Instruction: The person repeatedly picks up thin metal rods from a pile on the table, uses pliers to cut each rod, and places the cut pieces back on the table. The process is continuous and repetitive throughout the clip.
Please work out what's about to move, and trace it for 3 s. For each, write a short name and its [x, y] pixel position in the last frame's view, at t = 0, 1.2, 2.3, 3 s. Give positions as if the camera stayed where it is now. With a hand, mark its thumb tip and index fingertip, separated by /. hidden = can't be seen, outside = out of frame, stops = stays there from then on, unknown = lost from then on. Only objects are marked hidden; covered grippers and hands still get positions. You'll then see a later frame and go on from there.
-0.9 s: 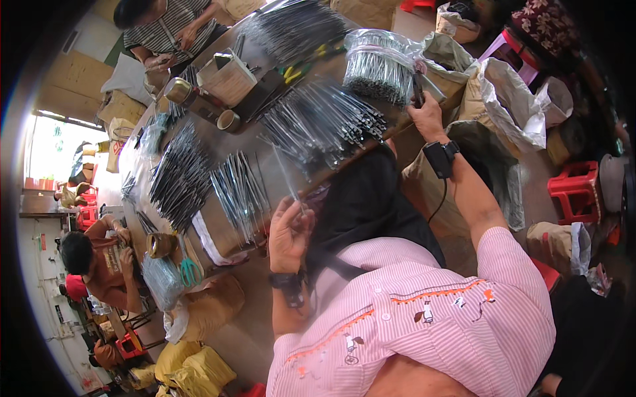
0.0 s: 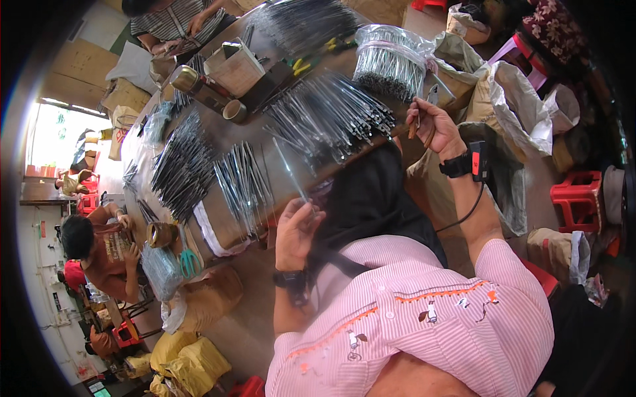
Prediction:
metal cutting pliers: [419, 124] [373, 151] [389, 176] [378, 181]
thin hinged metal rod: [291, 174] [336, 187] [367, 197] [377, 202]
left hand: [307, 206]/[307, 201] [349, 203]/[346, 189] [348, 187]/[349, 179] [346, 186]/[348, 177]
right hand: [421, 98]/[415, 101] [360, 154]/[356, 145] [396, 177]/[376, 184] [393, 195]/[382, 185]

